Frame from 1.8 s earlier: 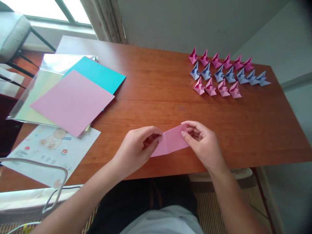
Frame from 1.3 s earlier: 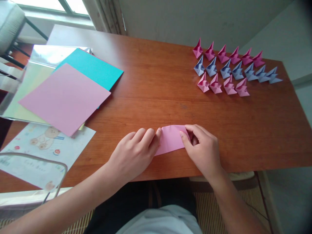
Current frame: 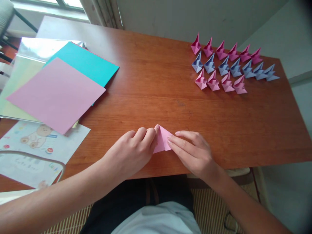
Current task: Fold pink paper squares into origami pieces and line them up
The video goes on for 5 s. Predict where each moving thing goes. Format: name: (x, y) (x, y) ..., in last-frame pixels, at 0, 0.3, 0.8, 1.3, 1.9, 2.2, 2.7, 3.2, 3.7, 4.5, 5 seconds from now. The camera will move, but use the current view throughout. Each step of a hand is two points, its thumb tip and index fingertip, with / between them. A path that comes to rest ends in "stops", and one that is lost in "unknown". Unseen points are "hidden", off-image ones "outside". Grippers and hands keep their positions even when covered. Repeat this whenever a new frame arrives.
left hand: (146, 141)/(158, 129) (146, 141)/(159, 131) (146, 141)/(159, 130) (146, 140)/(158, 128) (154, 147)/(161, 137) (154, 148)/(163, 136) (153, 149)/(163, 135) (152, 149)/(162, 137) (152, 150)/(163, 136) (152, 150)/(162, 138) (153, 150)/(162, 141)
right hand: (176, 147)/(167, 144) (175, 147)/(166, 146) (177, 149)/(166, 147) (176, 150)/(167, 146) (175, 150)/(168, 145) (175, 150)/(167, 145) (170, 126)/(169, 129) (161, 125)/(166, 124) (161, 123)/(168, 125) (190, 141)/(201, 144) (180, 140)/(185, 144)

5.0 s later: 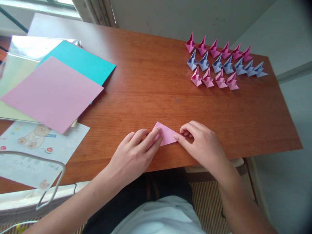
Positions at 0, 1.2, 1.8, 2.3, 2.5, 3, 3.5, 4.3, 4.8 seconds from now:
folded pink origami paper: (163, 135) (167, 128) (166, 127) (171, 127) (171, 128) (166, 132) (164, 137) (164, 142) (158, 130)
left hand: (152, 146)/(160, 137) (169, 129)/(169, 112) (168, 131)/(169, 114) (171, 139)/(170, 114) (169, 139)/(171, 115) (154, 126)/(166, 115) (153, 127)/(164, 114) (166, 139)/(168, 125) (158, 125)/(157, 112)
right hand: (177, 135)/(183, 138) (174, 132)/(176, 115) (170, 134)/(168, 117) (174, 133)/(173, 113) (173, 128)/(170, 109) (176, 128)/(166, 113) (175, 128)/(162, 120) (168, 135)/(161, 122) (173, 129)/(172, 116)

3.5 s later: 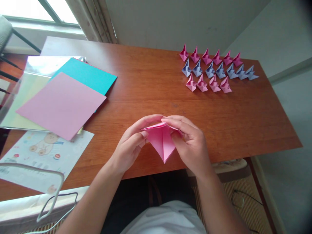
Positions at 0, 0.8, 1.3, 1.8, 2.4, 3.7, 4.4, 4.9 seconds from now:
folded pink origami paper: (162, 139) (162, 144) (157, 133) (151, 128) (152, 127) (165, 144) (167, 146) (166, 142)
left hand: (151, 130)/(162, 119) (164, 142)/(166, 128) (156, 128)/(156, 117) (150, 121)/(149, 116) (152, 122)/(153, 120) (168, 143)/(163, 152) (169, 142)/(168, 145) (166, 137)/(167, 141)
right hand: (172, 131)/(160, 124) (166, 137)/(158, 126) (171, 132)/(170, 120) (160, 142)/(163, 127) (162, 141)/(163, 125) (169, 135)/(167, 139) (172, 131)/(171, 136) (173, 130)/(172, 134)

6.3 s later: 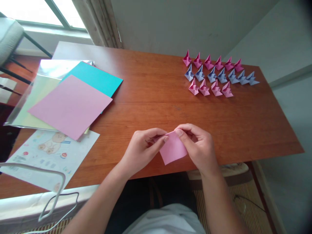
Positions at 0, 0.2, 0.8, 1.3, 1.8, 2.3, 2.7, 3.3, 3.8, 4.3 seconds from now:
folded pink origami paper: (172, 148) (172, 149) (173, 142) (173, 141) (172, 140) (169, 134) (171, 144) (170, 139) (172, 139) (168, 133)
left hand: (169, 139)/(170, 142) (170, 141)/(170, 144) (166, 138)/(167, 137) (166, 140)/(168, 139) (166, 137)/(167, 137) (163, 131)/(162, 131) (169, 139)/(170, 141) (162, 132)/(163, 136) (163, 132)/(163, 139) (156, 130)/(158, 131)
right hand: (176, 132)/(174, 134) (172, 135)/(170, 138) (183, 141)/(179, 139) (178, 140)/(175, 141) (177, 137)/(175, 138) (185, 133)/(183, 136) (173, 131)/(171, 129) (175, 130)/(175, 136) (178, 129)/(177, 136) (178, 129)/(176, 133)

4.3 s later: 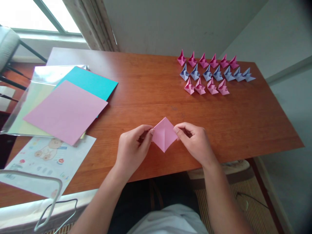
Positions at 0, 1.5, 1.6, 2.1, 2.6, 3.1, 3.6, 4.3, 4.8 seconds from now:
folded pink origami paper: (164, 135) (157, 139) stops
left hand: (152, 132)/(154, 133) (172, 188)/(166, 155) (173, 185)/(166, 155) (150, 145)/(158, 138) (148, 142)/(159, 137) (148, 141)/(158, 138) (149, 140)/(158, 138) (150, 141)/(159, 139) (154, 148)/(160, 139)
right hand: (174, 129)/(173, 134) (169, 137)/(160, 132) (169, 136)/(159, 132) (175, 134)/(167, 131) (177, 134)/(171, 126) (177, 134)/(175, 125) (173, 140)/(166, 125) (167, 143)/(160, 141) (166, 138)/(163, 140)

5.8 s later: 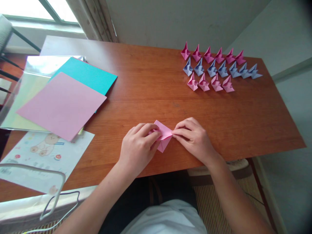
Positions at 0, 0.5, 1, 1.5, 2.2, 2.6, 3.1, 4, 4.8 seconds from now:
left hand: (159, 136)/(161, 136) (159, 136)/(160, 136) (157, 136)/(158, 136) (143, 139)/(145, 140) (146, 141)/(151, 136) (156, 132)/(156, 135) (159, 133)/(159, 137) (159, 135)/(158, 140) (158, 142)/(161, 141)
right hand: (174, 134)/(170, 138) (174, 134)/(170, 136) (173, 132)/(172, 135) (173, 132)/(172, 136) (172, 132)/(171, 136) (170, 130)/(171, 136) (169, 131)/(166, 133) (162, 134)/(163, 137) (166, 145)/(162, 146)

